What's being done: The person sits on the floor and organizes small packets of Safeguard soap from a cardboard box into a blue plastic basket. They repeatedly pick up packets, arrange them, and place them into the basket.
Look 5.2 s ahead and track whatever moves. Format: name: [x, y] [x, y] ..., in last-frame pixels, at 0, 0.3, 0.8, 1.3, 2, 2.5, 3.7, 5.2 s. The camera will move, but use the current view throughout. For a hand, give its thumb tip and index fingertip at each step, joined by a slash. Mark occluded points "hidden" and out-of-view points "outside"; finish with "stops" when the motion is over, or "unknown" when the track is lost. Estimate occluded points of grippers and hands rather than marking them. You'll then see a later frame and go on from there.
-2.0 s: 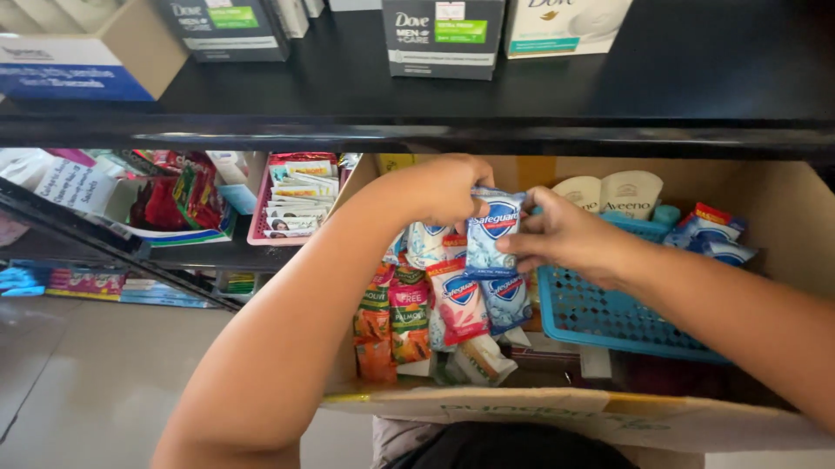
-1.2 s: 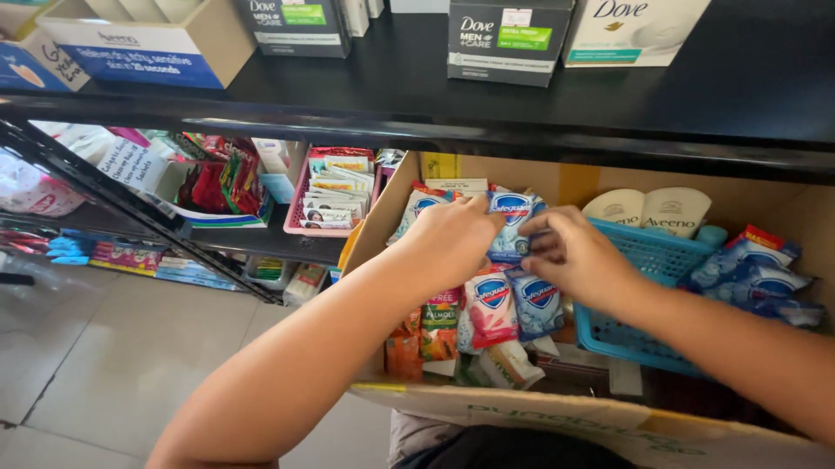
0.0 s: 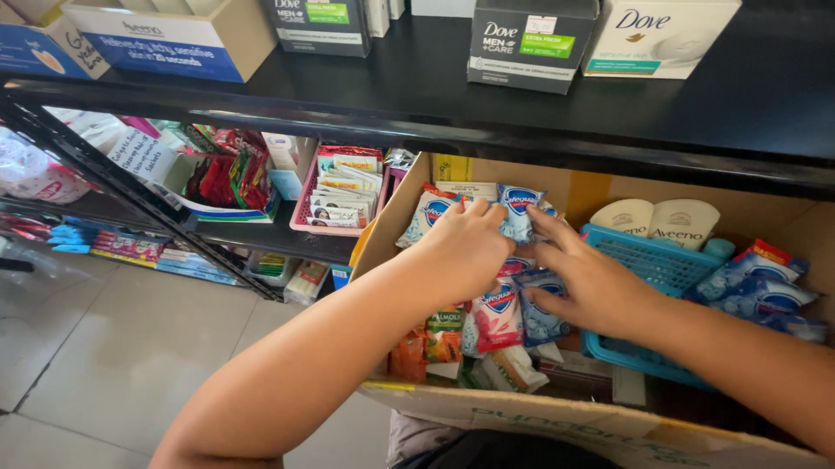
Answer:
blue Safeguard soap packet: [791, 327] [791, 327] [791, 327] [834, 334] [825, 333] [810, 334] [714, 306] [578, 255]
left hand: [491, 288]/[501, 255] [522, 277]/[534, 245] [675, 332]/[693, 300] [801, 348]/[805, 315] [794, 318]/[793, 311] [797, 314]/[786, 305] [721, 273]/[714, 261] [583, 216]/[576, 208]
right hand: [529, 299]/[515, 254] [565, 288]/[550, 244] [744, 329]/[731, 292] outside outside outside [788, 309]/[778, 288] [607, 259]/[602, 252]

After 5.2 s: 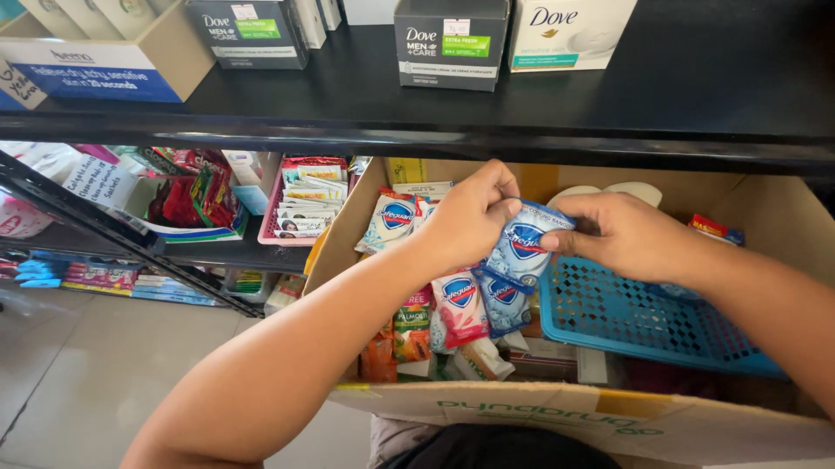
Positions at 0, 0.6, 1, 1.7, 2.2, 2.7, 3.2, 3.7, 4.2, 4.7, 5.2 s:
blue Safeguard soap packet: [524, 244] [531, 238] [526, 231] [520, 223] [510, 218] [512, 201] stops
blue Safeguard soap packet: [678, 289] [678, 289] [678, 289] [678, 289] [678, 289] [678, 289] [678, 289] [678, 289] [714, 277] stops
left hand: [519, 206]/[512, 199] [536, 216]/[517, 201] [526, 232]/[506, 206] [496, 267]/[497, 233] [481, 294]/[490, 274] [477, 315]/[496, 258] [510, 308]/[511, 268] [627, 336]/[648, 306] [703, 309]/[723, 275] [738, 266]/[723, 225] [739, 273]/[739, 242]
right hand: [543, 245]/[541, 239] [553, 230]/[555, 228] [556, 217]/[555, 209] [528, 247]/[534, 241] [522, 284]/[518, 231] [526, 283]/[516, 245] [558, 296]/[539, 260] [745, 301]/[722, 263] [787, 317]/[774, 279] [781, 311]/[789, 279] [798, 302]/[800, 280]

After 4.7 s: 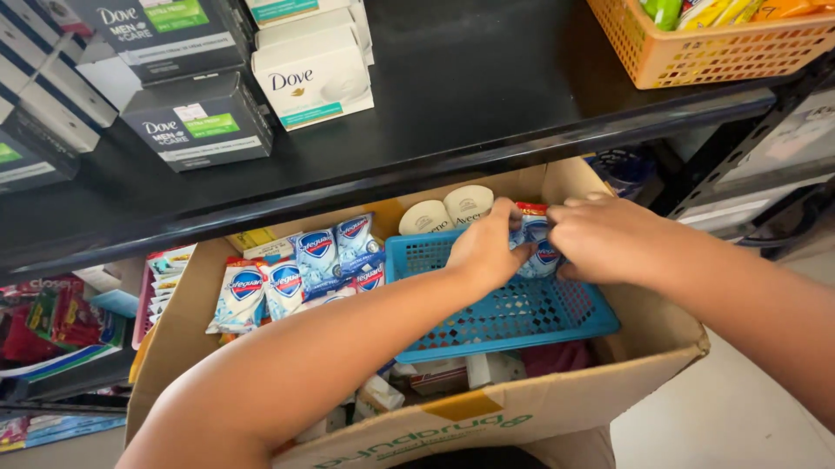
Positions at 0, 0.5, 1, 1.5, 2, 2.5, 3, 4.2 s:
blue Safeguard soap packet: [540, 254] [546, 251] [545, 249] [542, 260] [513, 270] [394, 288] [333, 320] [312, 329]
left hand: [535, 248]/[516, 216] [541, 253]/[532, 226] [546, 268]/[540, 240] [540, 266]/[530, 242] [509, 267]/[502, 245] [392, 284]/[390, 264] [339, 310]/[332, 295] [292, 345]/[326, 302]
right hand: [569, 280]/[568, 250] [581, 266]/[578, 246] [579, 259]/[580, 244] [571, 259]/[557, 233] [542, 256]/[542, 236] [421, 271]/[420, 250] [350, 297]/[360, 284] [346, 302]/[342, 286]

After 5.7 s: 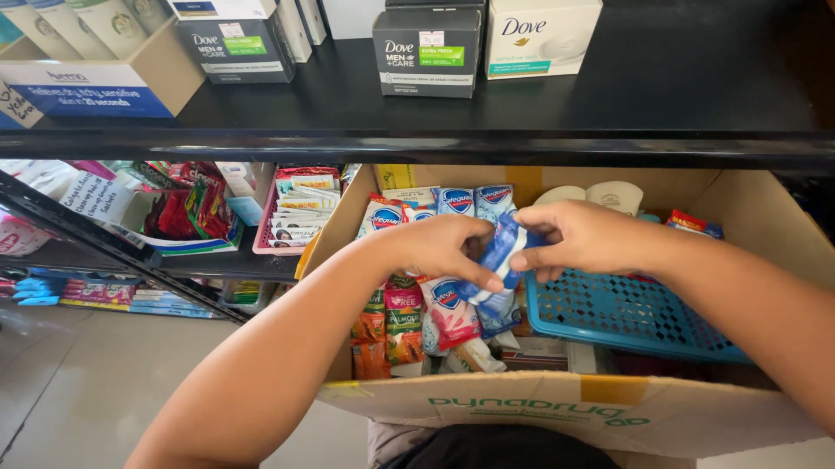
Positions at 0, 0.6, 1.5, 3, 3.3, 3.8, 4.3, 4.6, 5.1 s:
blue Safeguard soap packet: [500, 257] [510, 238] [428, 234] [416, 198] stops
blue Safeguard soap packet with red top: [690, 228] [690, 228] [690, 228] [690, 228] [690, 228] [692, 258] [691, 250] stops
left hand: [496, 291]/[479, 264] [485, 220]/[477, 200] [409, 265]/[418, 225] [404, 301]/[434, 263] [461, 319]/[504, 277] [601, 280]/[620, 265] [643, 245]/[657, 197] [632, 256]/[643, 223] [651, 262]/[657, 223]
right hand: [514, 266]/[505, 249] [513, 266]/[514, 228] [467, 290]/[443, 257] [508, 307]/[463, 251] [585, 314]/[545, 258] [686, 285]/[663, 244] [684, 241]/[691, 206] [694, 241]/[684, 212] [694, 243]/[683, 231]

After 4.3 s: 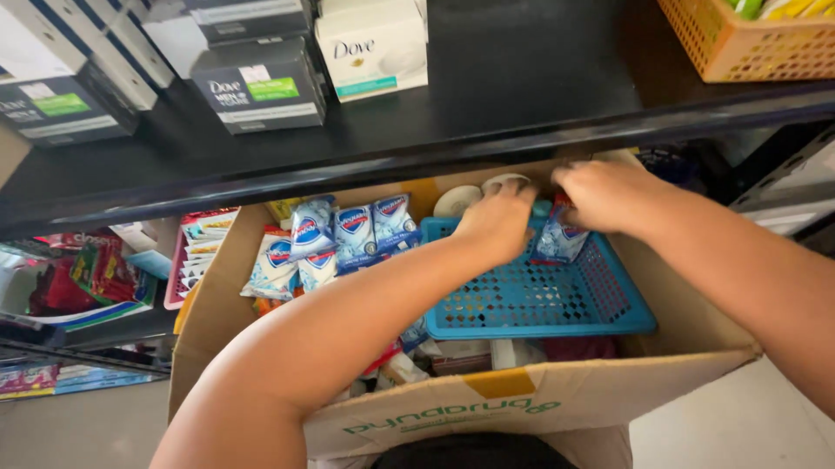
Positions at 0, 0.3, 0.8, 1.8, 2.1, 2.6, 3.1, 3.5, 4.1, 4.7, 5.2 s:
blue Safeguard soap packet with red top: [562, 234] [562, 233] [562, 236] [444, 258] [410, 252] [417, 236] [413, 236] [410, 235] [373, 256] [246, 268] [245, 263]
left hand: [529, 235]/[533, 186] [524, 246]/[529, 212] [538, 249]/[537, 211] [443, 279]/[428, 255] [410, 273]/[401, 255] [405, 288]/[401, 262] [404, 291]/[399, 260] [387, 281]/[378, 244] [340, 246]/[341, 236] [215, 325]/[207, 297] [221, 336]/[219, 295]
right hand: [567, 222]/[567, 188] [574, 220]/[563, 194] [571, 224]/[562, 214] [447, 253]/[443, 228] [400, 271]/[406, 236] [409, 251]/[421, 220] [397, 236]/[408, 215] [407, 249]/[414, 217] [373, 290]/[358, 254] [246, 284]/[260, 271] [248, 311]/[247, 291]

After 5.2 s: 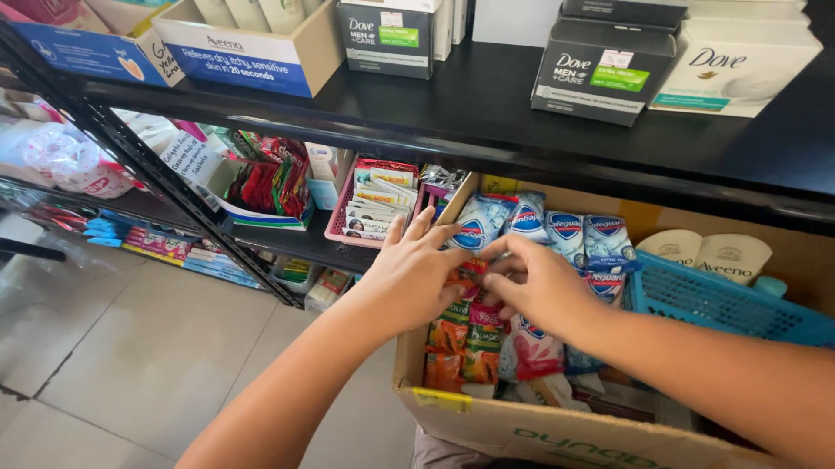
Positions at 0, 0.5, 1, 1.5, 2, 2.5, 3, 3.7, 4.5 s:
blue plastic basket: [737, 328] [737, 328] [737, 328] [737, 328] [737, 328] [762, 383] [750, 386] [770, 392] outside
left hand: [460, 294]/[470, 255] [456, 294]/[463, 250] [491, 320]/[492, 277] [630, 345]/[644, 304] [750, 311]/[763, 300] [679, 312]/[695, 269] [649, 340]/[685, 278] [710, 294]/[707, 271] [833, 201]/[784, 182]
right hand: [489, 281]/[483, 260] [483, 301]/[472, 248] [524, 321]/[504, 267] [672, 329]/[656, 294] [775, 316]/[775, 321] [736, 315]/[723, 308] [708, 358]/[684, 318] [704, 390]/[681, 319] [721, 333]/[702, 273]

